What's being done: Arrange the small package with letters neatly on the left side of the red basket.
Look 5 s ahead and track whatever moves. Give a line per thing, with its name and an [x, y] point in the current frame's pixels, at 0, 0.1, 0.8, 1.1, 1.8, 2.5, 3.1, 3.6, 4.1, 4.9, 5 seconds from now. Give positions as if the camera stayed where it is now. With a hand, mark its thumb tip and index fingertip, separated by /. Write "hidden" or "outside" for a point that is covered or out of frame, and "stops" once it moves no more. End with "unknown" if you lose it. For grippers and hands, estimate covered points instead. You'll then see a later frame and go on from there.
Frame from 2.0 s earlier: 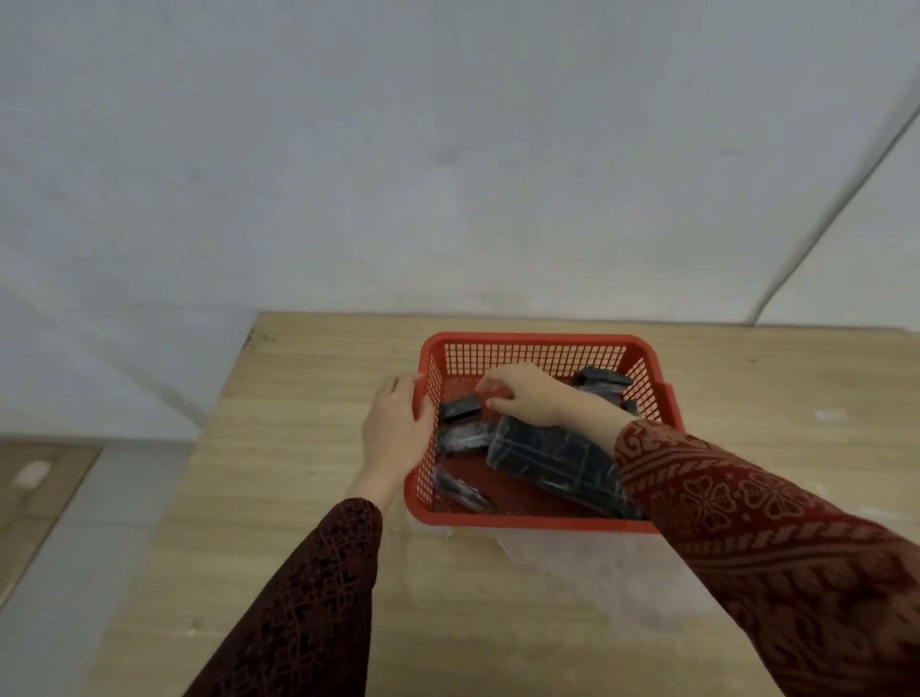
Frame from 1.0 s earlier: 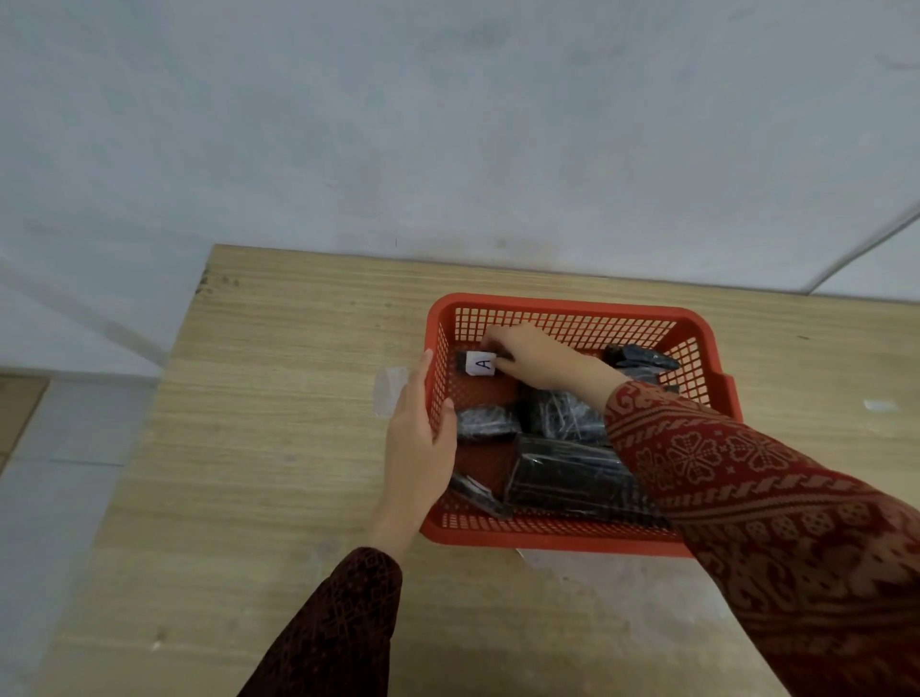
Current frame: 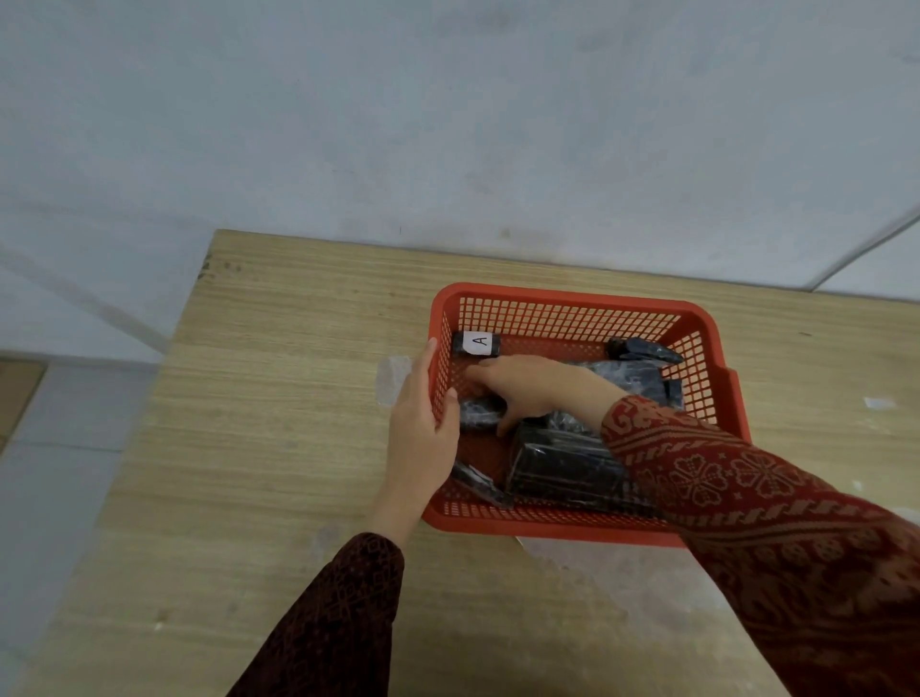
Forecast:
small black package with wide C label: [483, 412] [484, 407] [484, 376] [485, 371] [480, 376] [480, 376] [483, 370] stops
thin small black package labeled A: [480, 484] [480, 484] [480, 484] [480, 484] [480, 484] [478, 387] [482, 400] [482, 400] [482, 400] [462, 403] [463, 398]
small dark package with bold C label: [644, 351] [644, 351] [644, 351] [644, 351] [644, 351] [644, 351] [644, 351] [642, 348] [570, 349] [476, 449] [476, 449]
left hand: [455, 388]/[434, 337] [454, 388]/[435, 337] [453, 388]/[434, 337] [451, 385]/[436, 337] [442, 375]/[434, 342] [445, 379]/[434, 340] [444, 380]/[437, 340] stops
right hand: [496, 432]/[478, 391] [489, 416]/[481, 393] [493, 383]/[490, 349] [490, 384]/[493, 347] [457, 459]/[491, 442] [472, 411]/[481, 384] [495, 383]/[502, 366] [674, 361]/[651, 334] [593, 356]/[584, 331] [485, 426]/[473, 414] [471, 438]/[467, 407]

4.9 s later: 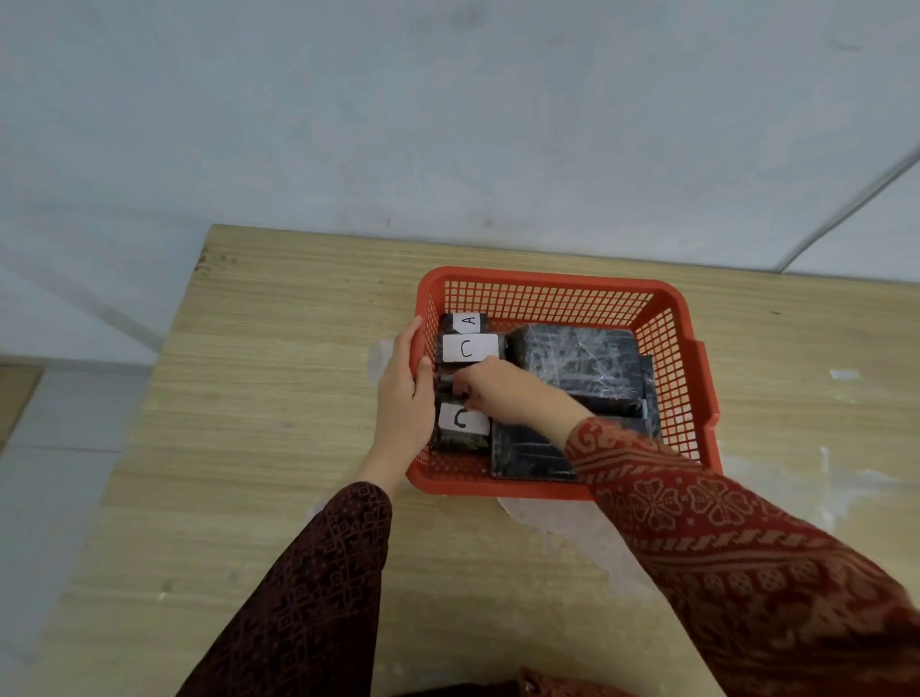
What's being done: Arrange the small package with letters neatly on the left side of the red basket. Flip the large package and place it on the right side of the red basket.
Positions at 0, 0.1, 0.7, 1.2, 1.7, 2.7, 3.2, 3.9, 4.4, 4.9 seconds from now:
thin small black package labeled A: [450, 382] [450, 378] [475, 393] stops
slim black package labeled B: [650, 391] [650, 391] [650, 391] [650, 391] [650, 391] [650, 391] [644, 384] [607, 392] [493, 470] [518, 472]
long black wrapped package labeled A: [553, 450] [553, 450] [573, 444] [575, 443] [590, 441] [765, 567] stops
left hand: [423, 357]/[419, 319] [424, 358]/[420, 319] [433, 360]/[423, 318] [421, 360]/[419, 332] [518, 460]/[517, 419] [567, 490]/[552, 491] [562, 487]/[554, 491] [527, 483]/[535, 468] [460, 500]/[467, 480] [523, 410]/[519, 387]
right hand: [471, 402]/[460, 392] [458, 413]/[454, 385] [504, 458]/[492, 403] [528, 445]/[517, 404] [572, 436]/[567, 393] [757, 463]/[769, 435] [663, 412]/[656, 388] [606, 409]/[599, 383] [505, 468]/[505, 460] [625, 395]/[642, 369]

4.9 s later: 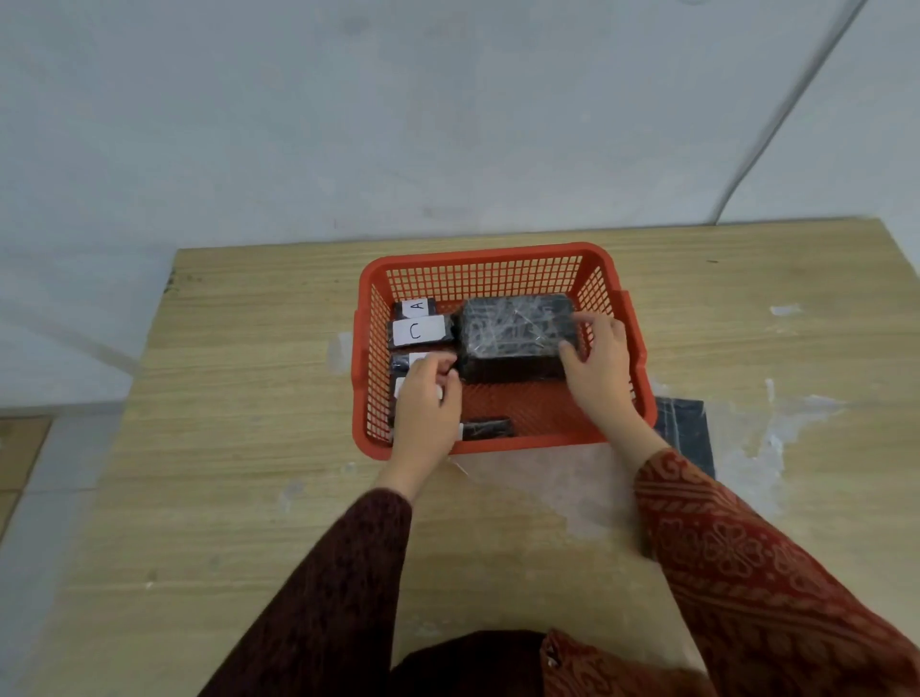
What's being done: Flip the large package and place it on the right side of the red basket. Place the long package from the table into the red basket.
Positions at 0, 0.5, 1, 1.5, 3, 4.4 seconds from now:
large black wrapped package labeled A: [517, 335] [531, 299] [526, 317] [520, 314] [524, 319] [538, 306]
long black wrapped package labeled A: [683, 453] [683, 453] [683, 453] [683, 453] [683, 453] [710, 486]
left hand: [458, 369]/[456, 352] [460, 280]/[456, 279] [476, 323]/[456, 294] [486, 335]/[469, 335] [482, 326]/[460, 311] [660, 475]/[715, 434]
right hand: [556, 347]/[570, 321] [566, 361]/[600, 277] [570, 291]/[579, 290] [524, 280]/[523, 238] [533, 358]/[540, 309] [668, 542]/[713, 497]

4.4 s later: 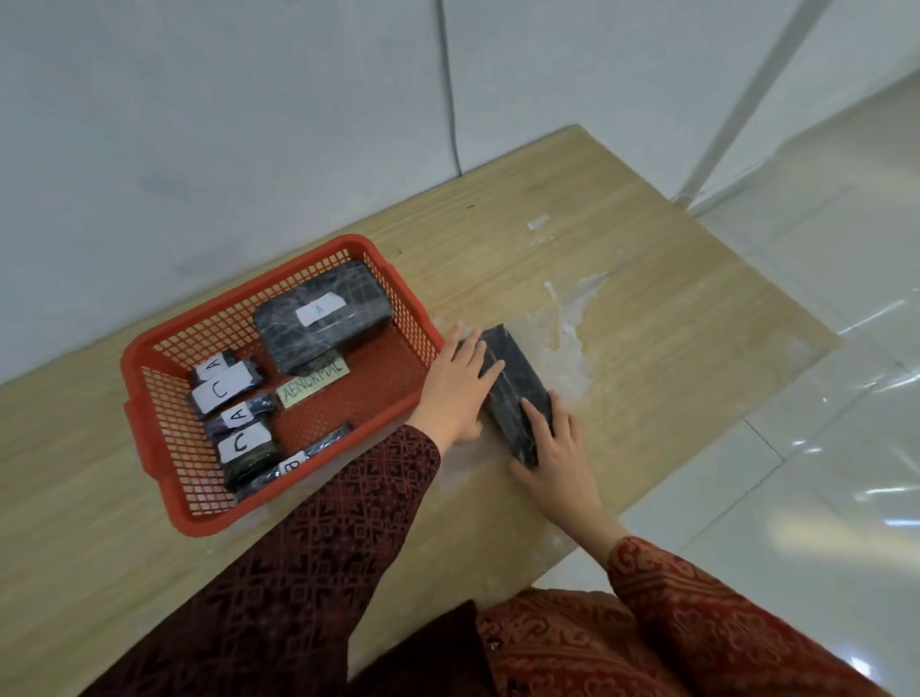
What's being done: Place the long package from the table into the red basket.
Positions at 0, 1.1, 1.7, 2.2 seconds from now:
long black wrapped package labeled A: [515, 394] [331, 357] [341, 384] [345, 382]
left hand: [486, 405]/[509, 349] [279, 389]/[243, 393] [314, 403]/[278, 394] [315, 393]/[310, 399]
right hand: [514, 454]/[531, 399] [373, 321]/[384, 298] [375, 379]/[381, 353] [348, 402]/[377, 378]

